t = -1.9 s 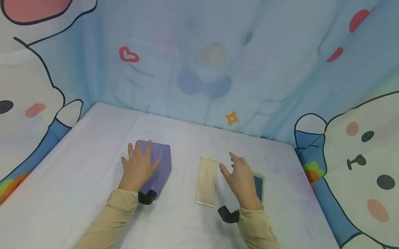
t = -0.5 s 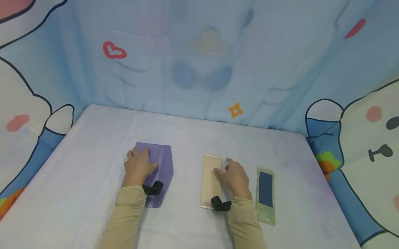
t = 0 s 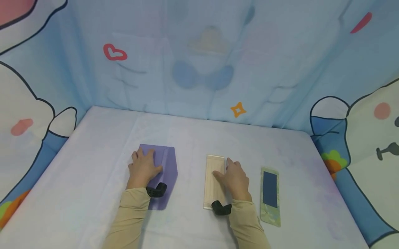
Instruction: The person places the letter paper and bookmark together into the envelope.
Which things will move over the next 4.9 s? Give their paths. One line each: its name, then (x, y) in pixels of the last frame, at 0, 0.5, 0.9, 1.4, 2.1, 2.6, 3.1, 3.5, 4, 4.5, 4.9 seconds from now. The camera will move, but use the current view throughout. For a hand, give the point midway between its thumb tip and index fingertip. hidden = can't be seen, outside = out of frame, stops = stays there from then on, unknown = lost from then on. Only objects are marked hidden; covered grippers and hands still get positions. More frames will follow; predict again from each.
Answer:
folded beige letter paper: (214, 183) (214, 183) (214, 183) (214, 183) (209, 183) (211, 182) (210, 181) (206, 181) (201, 176) (197, 166) (194, 163)
right hand: (232, 164) (230, 164) (231, 163) (233, 163) (226, 166) (227, 167) (229, 164) (228, 161) (226, 158) (226, 153) (223, 153)

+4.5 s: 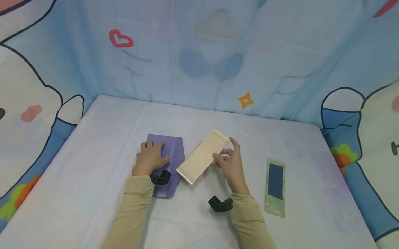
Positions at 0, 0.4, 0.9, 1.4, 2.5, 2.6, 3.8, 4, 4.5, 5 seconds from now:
folded beige letter paper: (203, 157) (200, 155) (192, 159) (186, 163) (182, 168) (181, 169) (179, 170) (177, 169) stops
right hand: (233, 145) (229, 145) (220, 149) (213, 151) (207, 153) (207, 152) (201, 158) (198, 161) (196, 163) (193, 166)

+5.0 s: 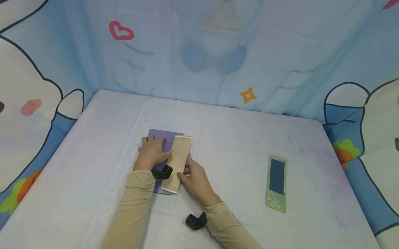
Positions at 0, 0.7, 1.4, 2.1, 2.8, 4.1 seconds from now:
right hand: (195, 162) (192, 163) (191, 165) (191, 166) (197, 143) (197, 130)

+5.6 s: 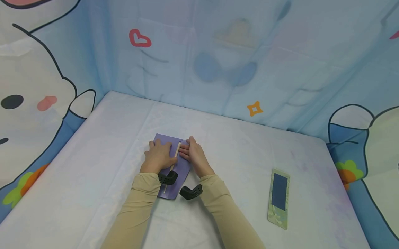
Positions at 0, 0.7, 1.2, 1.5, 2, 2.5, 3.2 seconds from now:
folded beige letter paper: (173, 165) (172, 165) (174, 156) (175, 153) (177, 151) hidden hidden
right hand: (200, 138) (198, 147) (196, 154) (197, 151) (201, 139) (200, 142) (192, 159)

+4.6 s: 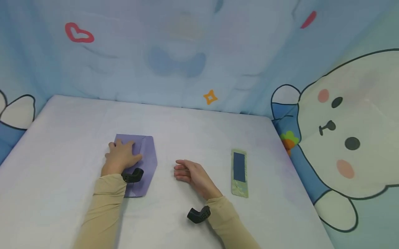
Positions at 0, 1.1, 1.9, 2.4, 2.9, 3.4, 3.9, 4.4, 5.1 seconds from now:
green and navy bookmark: (239, 173) (239, 173) (243, 173) (242, 173) (240, 175) (235, 174) (235, 172) (232, 172) (213, 165)
right hand: (192, 160) (250, 162) (252, 162) (253, 160) (255, 159) (251, 158) (248, 157) (247, 155) (231, 146)

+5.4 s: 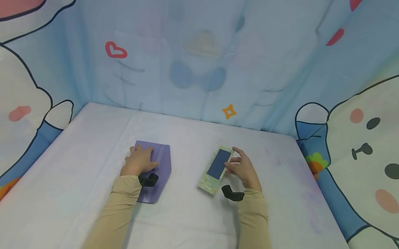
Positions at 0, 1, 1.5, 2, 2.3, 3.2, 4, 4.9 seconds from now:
green and navy bookmark: (216, 170) (186, 159) (179, 161) (173, 164) (169, 168) (162, 175) stops
right hand: (240, 154) (213, 146) (205, 148) (198, 150) (195, 152) (187, 157) (183, 162) (181, 164)

